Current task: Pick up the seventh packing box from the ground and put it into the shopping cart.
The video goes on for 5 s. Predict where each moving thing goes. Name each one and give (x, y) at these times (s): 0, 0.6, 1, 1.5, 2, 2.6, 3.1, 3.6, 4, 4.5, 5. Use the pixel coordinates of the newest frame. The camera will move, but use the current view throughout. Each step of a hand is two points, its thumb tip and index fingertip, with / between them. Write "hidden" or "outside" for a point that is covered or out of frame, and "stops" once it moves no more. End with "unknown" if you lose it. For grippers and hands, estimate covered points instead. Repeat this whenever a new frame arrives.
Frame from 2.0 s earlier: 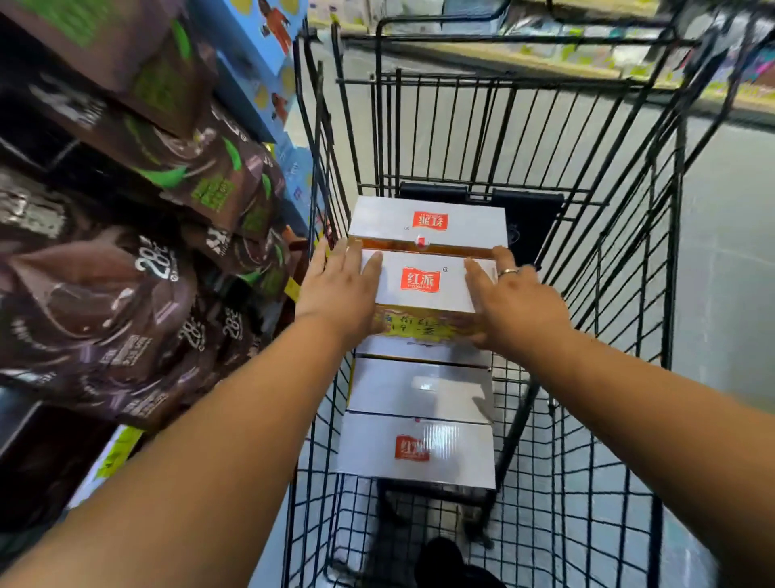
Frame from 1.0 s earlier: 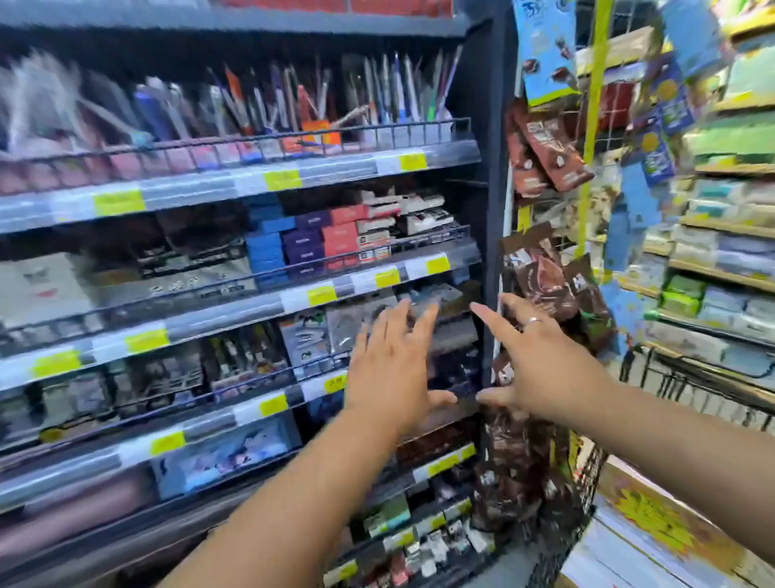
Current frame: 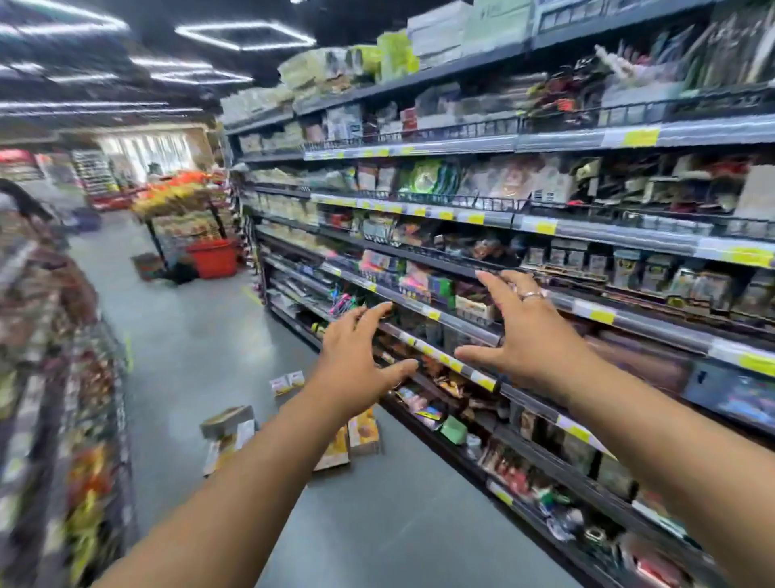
yellow and white snack box: (226, 421) (226, 421) (226, 421) (226, 421) (226, 421) (226, 421) (222, 421) (215, 407) (206, 345) (225, 257) (268, 254)
left hand: (406, 355)/(381, 297) (241, 331)/(216, 296) (194, 322)/(164, 302) (165, 324)/(144, 314) (175, 329)/(163, 325) (196, 403)/(187, 407) (216, 420)/(205, 427) (206, 410)/(199, 411) (194, 345)/(184, 344) (210, 257)/(203, 237) (263, 250)/(265, 219)
right hand: (439, 352)/(465, 270) (266, 333)/(277, 283) (227, 316)/(229, 283) (197, 321)/(202, 298) (193, 328)/(203, 313) (216, 393)/(224, 382) (225, 415)/(237, 403) (218, 399)/(233, 390) (214, 339)/(231, 328) (228, 259)/(251, 231) (260, 251)/(292, 227)

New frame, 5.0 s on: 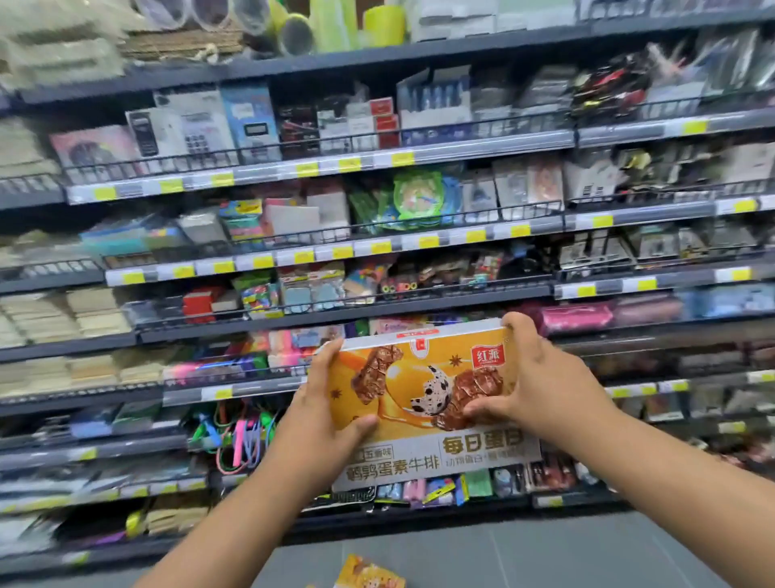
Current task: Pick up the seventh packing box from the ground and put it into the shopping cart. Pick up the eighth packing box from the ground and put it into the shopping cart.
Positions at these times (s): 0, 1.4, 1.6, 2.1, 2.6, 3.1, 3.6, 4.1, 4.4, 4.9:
yellow and white snack box: (430, 406) outside outside outside outside outside outside outside outside hidden
left hand: (397, 407)/(358, 327) outside outside outside outside outside outside outside outside outside
right hand: (474, 407)/(515, 310) outside outside outside outside outside outside outside outside outside

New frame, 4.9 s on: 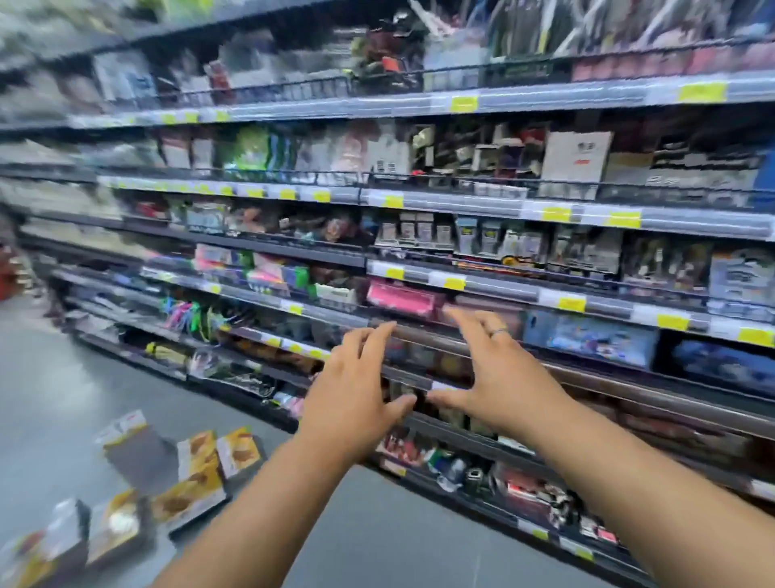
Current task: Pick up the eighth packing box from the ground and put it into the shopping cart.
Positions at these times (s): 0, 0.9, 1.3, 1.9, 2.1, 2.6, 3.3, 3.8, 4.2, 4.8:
yellow and white snack box: (67, 533) (67, 533) (67, 533) (67, 533) (67, 533) (62, 531) outside outside (22, 327) (120, 438)
left hand: (418, 386)/(392, 313) outside outside (5, 521)/outside (44, 530)/(12, 537) (72, 537)/(43, 532) outside outside outside/(18, 282) (119, 335)/(167, 319)
right hand: (419, 394)/(442, 303) outside/(5, 348) outside (35, 500)/(19, 488) (68, 502)/(38, 503) (58, 514)/(40, 520) (6, 416)/(1, 404) outside/(3, 301) (21, 304)/(64, 294) (72, 441)/(156, 437)

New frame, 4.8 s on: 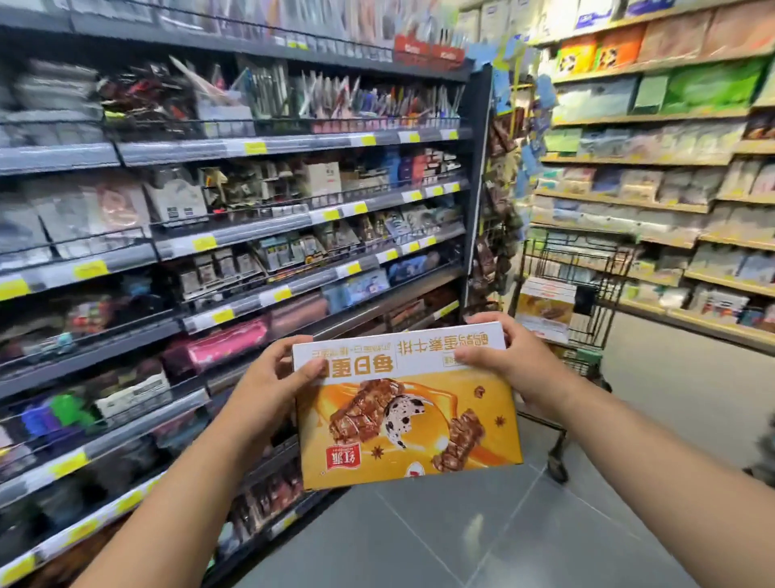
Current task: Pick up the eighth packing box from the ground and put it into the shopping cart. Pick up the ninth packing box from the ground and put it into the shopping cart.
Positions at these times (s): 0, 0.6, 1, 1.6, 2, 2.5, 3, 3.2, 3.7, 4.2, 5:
yellow and white snack box: (407, 404) (560, 288) (573, 273) (557, 290) (547, 308) stops
left hand: (330, 359)/(319, 341) (520, 257)/(517, 249) (547, 254)/(544, 246) (537, 292)/(535, 278) (527, 310)/(526, 297) (532, 285)/(524, 270) (500, 240)/(482, 216) (465, 251)/(441, 225) (317, 441)/(232, 426) unknown
right hand: (455, 355)/(465, 324) (596, 264)/(605, 255) (596, 260)/(607, 251) (571, 295)/(577, 281) (563, 318)/(566, 306) (557, 292)/(562, 281) (525, 243)/(512, 225) (486, 253)/(465, 231) (349, 430)/(282, 381) outside unknown

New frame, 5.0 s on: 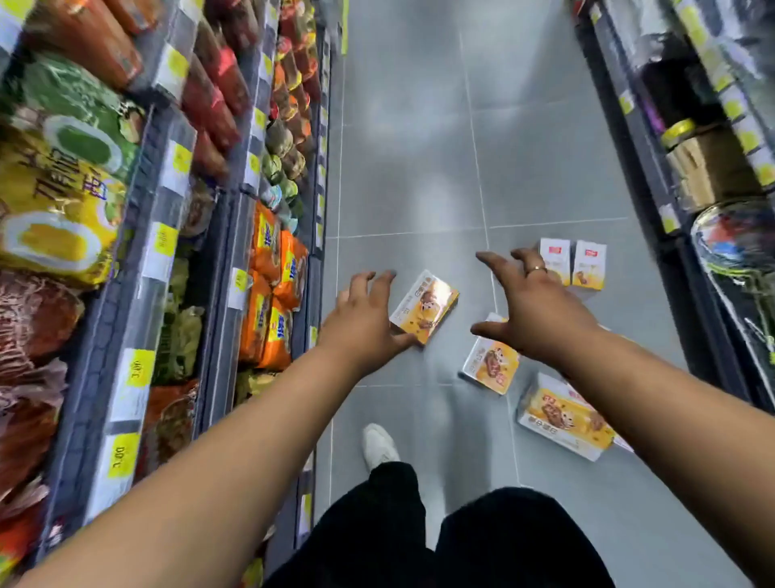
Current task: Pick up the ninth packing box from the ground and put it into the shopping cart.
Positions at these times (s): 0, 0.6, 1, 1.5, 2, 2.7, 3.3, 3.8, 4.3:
yellow and white snack box: (425, 307) (425, 307) (424, 306) (428, 278) (536, 161) hidden hidden hidden hidden
left hand: (419, 332)/(390, 268) (409, 326)/(391, 300) (404, 318)/(387, 315) (402, 289)/(396, 285) (494, 137)/(487, 133) unknown
right hand: (470, 327)/(482, 248) (442, 308)/(448, 279) (432, 307)/(447, 284) (439, 277)/(462, 254) (562, 163)/(640, 112) unknown

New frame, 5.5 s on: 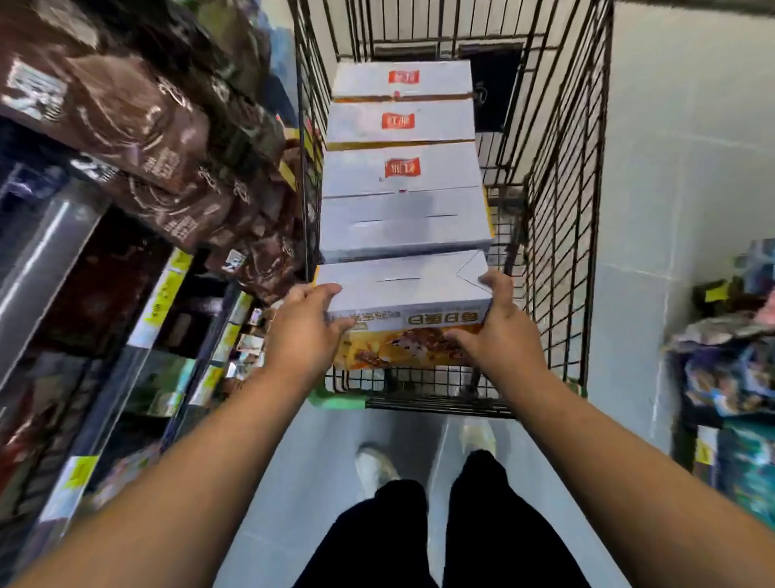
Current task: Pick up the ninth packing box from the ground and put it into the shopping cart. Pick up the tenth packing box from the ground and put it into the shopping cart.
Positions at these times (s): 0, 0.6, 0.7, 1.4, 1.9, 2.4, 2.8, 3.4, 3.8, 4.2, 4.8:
yellow and white snack box: (403, 309) (407, 323) (407, 322) (374, 366) (374, 366) hidden hidden hidden hidden hidden hidden
left hand: (353, 320)/(338, 288) (367, 349)/(357, 317) (363, 347)/(351, 316) (294, 276)/(212, 189) unknown
right hand: (447, 332)/(480, 286) (453, 351)/(464, 331) (449, 350)/(461, 330) (350, 303)/(310, 207) unknown

